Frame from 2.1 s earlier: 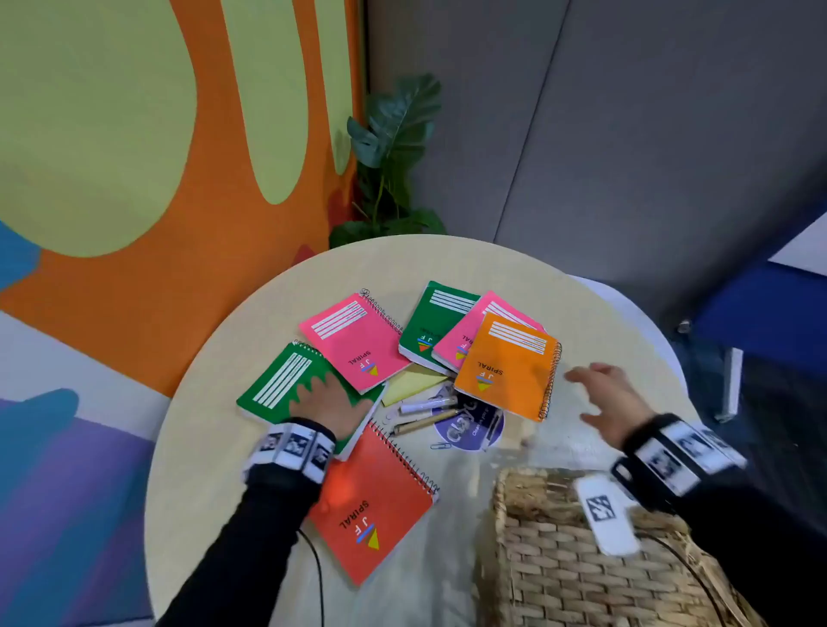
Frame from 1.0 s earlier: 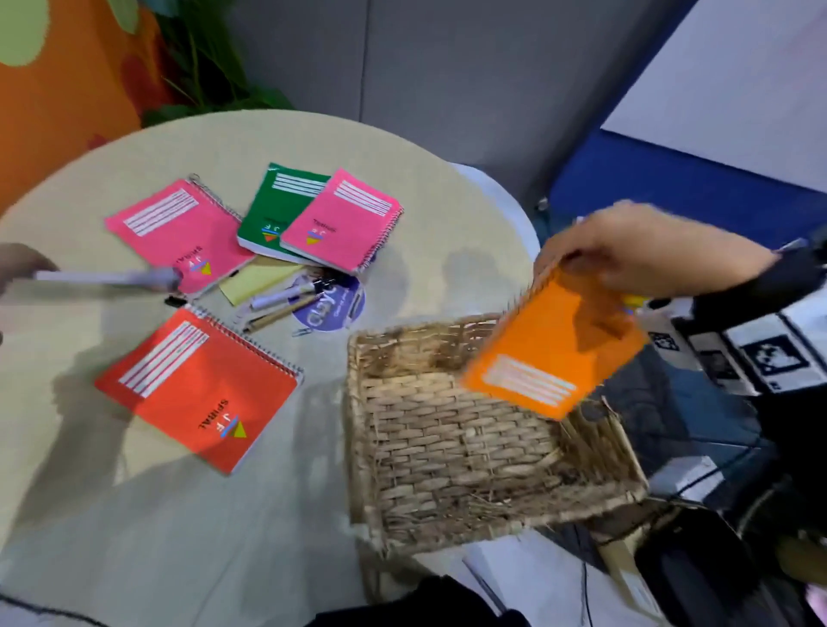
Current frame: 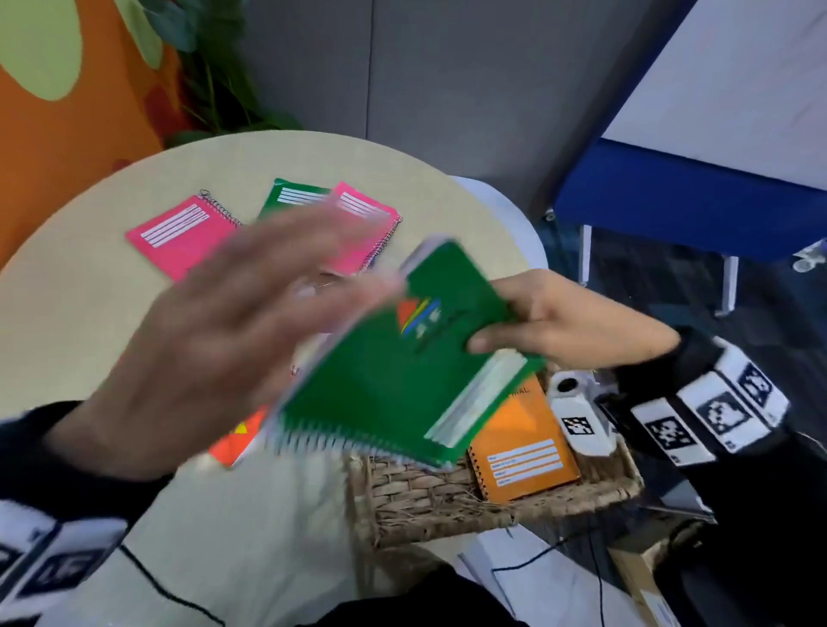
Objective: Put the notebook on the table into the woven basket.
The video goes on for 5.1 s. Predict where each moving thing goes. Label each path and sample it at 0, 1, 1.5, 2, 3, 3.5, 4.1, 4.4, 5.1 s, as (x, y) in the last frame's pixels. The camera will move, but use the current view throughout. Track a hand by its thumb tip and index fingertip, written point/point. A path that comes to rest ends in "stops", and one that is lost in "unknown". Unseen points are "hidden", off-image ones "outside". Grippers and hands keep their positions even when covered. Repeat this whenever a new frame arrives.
large green spiral notebook: (411, 362) (488, 428) (467, 428) (467, 428) (467, 428) (467, 428) (467, 428) (467, 428) hidden
small pink spiral notebook: (363, 222) (363, 222) (349, 235) (349, 213) (511, 437) (498, 353) stops
red-orange spiral notebook: (240, 437) (205, 385) (204, 395) (127, 362) (306, 444) (451, 428) (507, 427) (479, 388) (468, 424)
small green spiral notebook: (292, 199) (292, 199) (292, 199) (292, 199) (292, 199) (292, 199) (292, 199) (292, 199) (293, 220)
left hand: (303, 302)/(346, 251) (237, 388)/(268, 335) (219, 344)/(240, 341) (107, 379)/(101, 346) (280, 425)/(278, 395) (412, 403)/(420, 373) (229, 380)/(237, 372) (181, 290)/(171, 278) (216, 267)/(168, 271)
right hand: (476, 343)/(450, 326) (510, 399)/(527, 393) (341, 257)/(347, 252) (357, 209)/(351, 207) (463, 375)/(430, 374) (489, 412)/(470, 379) (523, 416)/(530, 416) (482, 366)/(495, 348) (274, 232)/(341, 219)

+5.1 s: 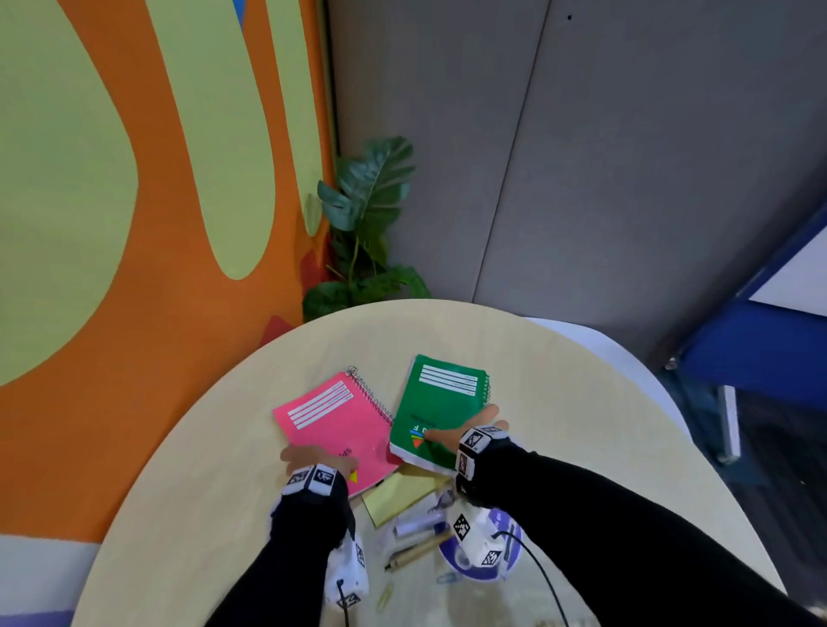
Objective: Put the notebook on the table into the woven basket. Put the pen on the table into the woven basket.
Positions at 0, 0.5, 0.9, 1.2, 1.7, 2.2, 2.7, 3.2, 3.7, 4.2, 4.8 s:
small green spiral notebook: (439, 411) (457, 387) outside outside outside stops
large pink spiral notebook: (339, 429) (338, 410) (382, 485) (447, 593) hidden outside outside outside stops
gold pen: (419, 549) (419, 549) (419, 549) (419, 549) (419, 549) (419, 549) (445, 535) (431, 539) outside outside outside
white pen with black cap: (420, 524) (420, 524) (420, 524) (420, 524) (420, 524) (420, 524) (420, 524) (420, 524) (413, 521) outside outside
left hand: (355, 463)/(304, 459) (322, 433)/(310, 421) unknown
right hand: (422, 430)/(490, 412) (493, 381)/(499, 373) outside unknown

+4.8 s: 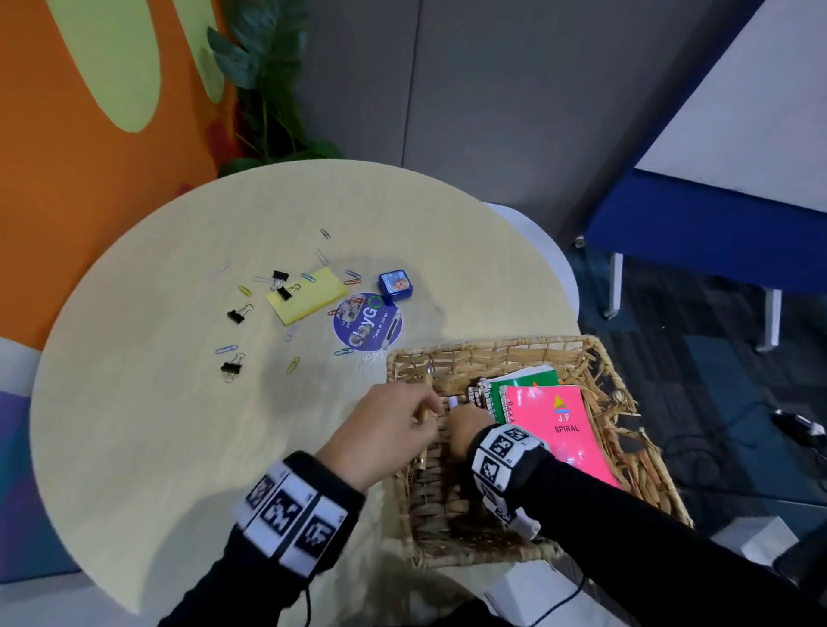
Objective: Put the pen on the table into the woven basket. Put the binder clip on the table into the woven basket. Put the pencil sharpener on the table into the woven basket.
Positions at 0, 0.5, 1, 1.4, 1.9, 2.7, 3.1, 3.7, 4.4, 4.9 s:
gold pen: (426, 411) (430, 427) (433, 440) stops
white pen with black cap: (454, 403) (464, 435) stops
black binder clip: (231, 367) (231, 367) (231, 367) (226, 366) (219, 365) (292, 384) (344, 374) hidden hidden hidden
black binder clip: (236, 315) (236, 315) (236, 315) (236, 315) (234, 315) (360, 325) (410, 409) hidden hidden hidden
left hand: (435, 414)/(446, 406) (467, 431)/(456, 417) (456, 395)/(442, 399) (239, 348)/(238, 345) (234, 353)/(228, 358) (315, 384)/(312, 377) (366, 377)/(355, 375) (427, 388)/(430, 384) (429, 382)/(412, 395) (273, 301)/(272, 294)
right hand: (454, 437)/(454, 417) (563, 435)/(573, 426) (549, 423)/(555, 418) (408, 282)/(412, 277) (251, 309)/(236, 307) (375, 340)/(364, 327) (410, 414)/(408, 406) (428, 462)/(412, 439) (432, 442)/(433, 427) (392, 286)/(373, 263)

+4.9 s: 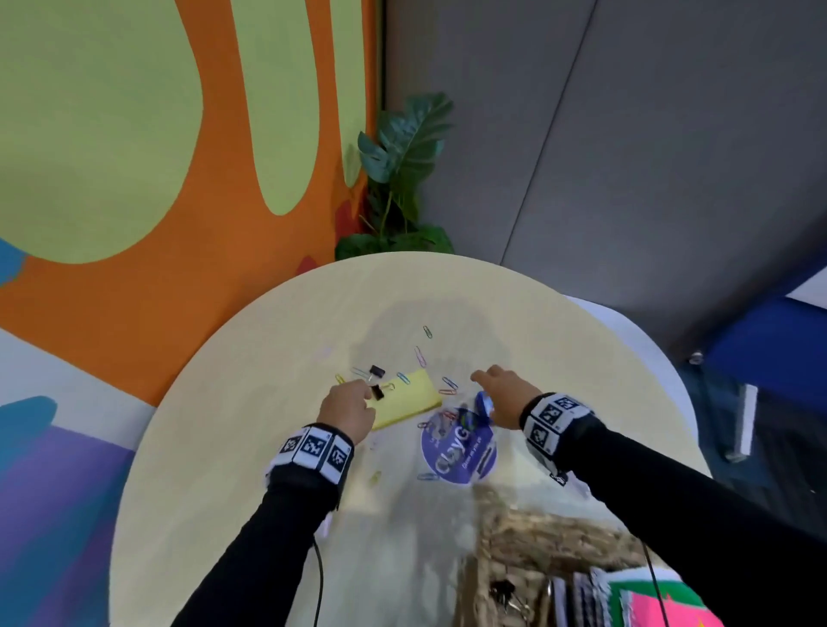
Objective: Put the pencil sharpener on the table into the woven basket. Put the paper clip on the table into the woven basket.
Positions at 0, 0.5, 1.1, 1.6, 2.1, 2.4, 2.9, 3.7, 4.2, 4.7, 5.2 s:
black binder clip: (376, 371) (381, 373) (386, 355) (474, 547) hidden hidden hidden hidden hidden hidden hidden
blue pencil sharpener: (483, 407) (496, 395) (562, 545) (518, 549) (521, 565) stops
blue paper clip: (311, 445) (311, 445) (311, 445) (311, 445) (311, 445) (311, 445) (311, 445) (319, 441) (314, 452) (356, 490) hidden
left hand: (367, 406)/(367, 396) (378, 364)/(370, 356) (395, 357)/(385, 350) (496, 572)/(489, 561) outside/(542, 623) outside/(517, 613) (430, 518)/(433, 515) (312, 439)/(307, 435) (304, 464)/(301, 458) (344, 495)/(359, 490) outside
right hand: (492, 413)/(474, 380) (495, 414)/(489, 380) (540, 558)/(567, 521) (491, 556)/(548, 544) outside outside (595, 619)/(601, 620) (387, 483)/(380, 474) (380, 483)/(377, 473) (521, 554)/(506, 560) outside

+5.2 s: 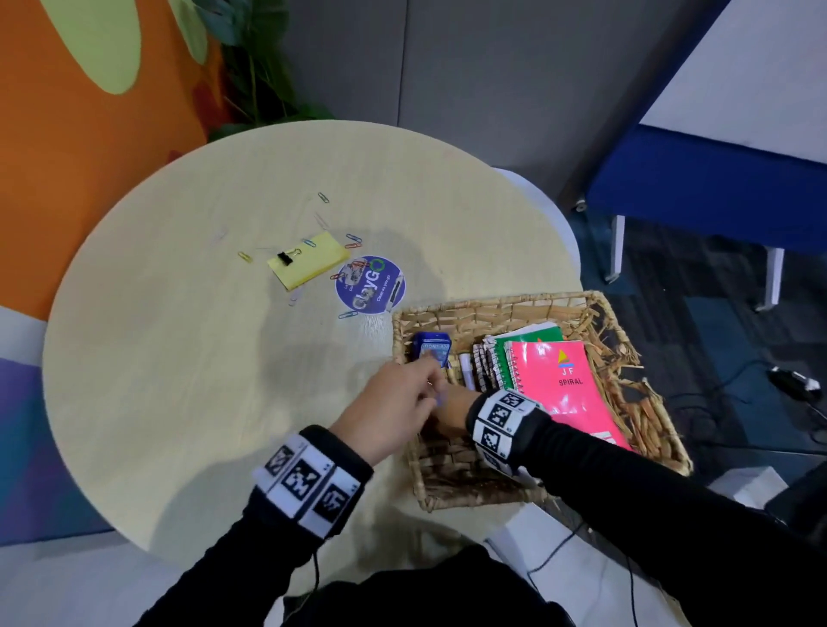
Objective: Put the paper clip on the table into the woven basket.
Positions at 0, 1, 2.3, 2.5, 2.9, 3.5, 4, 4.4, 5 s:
black binder clip: (286, 259) (286, 259) (286, 256) (286, 245) (357, 208) (425, 388) hidden hidden hidden
left hand: (434, 397)/(445, 397) (448, 412)/(442, 423) (221, 242)/(219, 241) (219, 230)/(209, 238) (230, 231)/(209, 248) (240, 219)/(235, 226) (434, 422)/(453, 420) (451, 474)/(436, 468) (258, 273)/(264, 270)
right hand: (445, 415)/(449, 422) (469, 380)/(466, 390) (288, 252)/(290, 256) (282, 245)/(284, 244) (356, 219)/(351, 204) (443, 392)/(432, 392) (469, 371)/(469, 359) (516, 410)/(512, 393) (398, 248)/(396, 248)

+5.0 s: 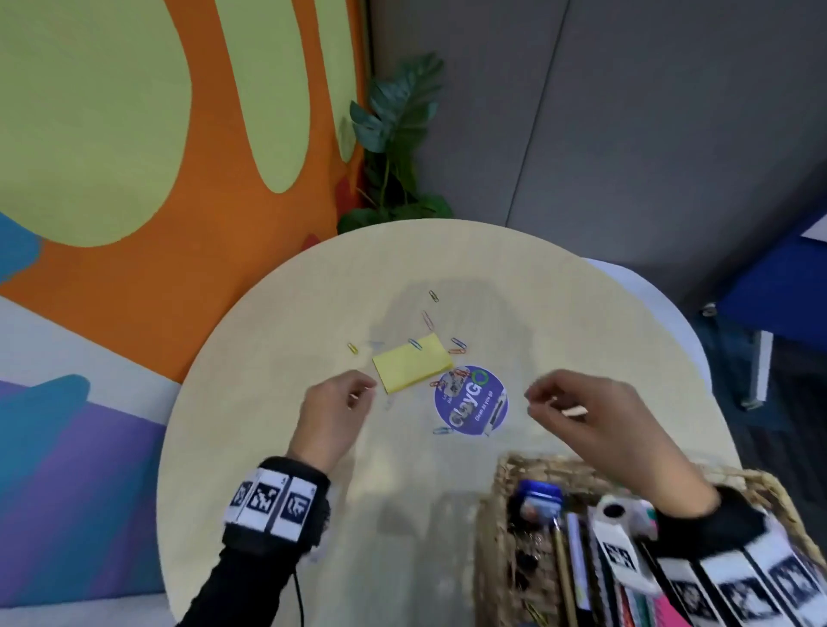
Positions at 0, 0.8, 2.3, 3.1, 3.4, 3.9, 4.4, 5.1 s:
light blue paper clip: (442, 430) (442, 430) (442, 430) (442, 430) (442, 430) (444, 425) (439, 451) (431, 490)
left hand: (365, 386)/(371, 382) (347, 345)/(352, 339) (491, 505)/(497, 508) outside (539, 512)/(543, 506) (447, 426)/(442, 421) (436, 422)/(440, 414) (431, 485)/(437, 486)
right hand: (522, 403)/(519, 402) (372, 335)/(379, 337) (539, 587)/(531, 578) outside outside (580, 421)/(579, 422) (469, 364)/(475, 365) (467, 372)/(479, 369)

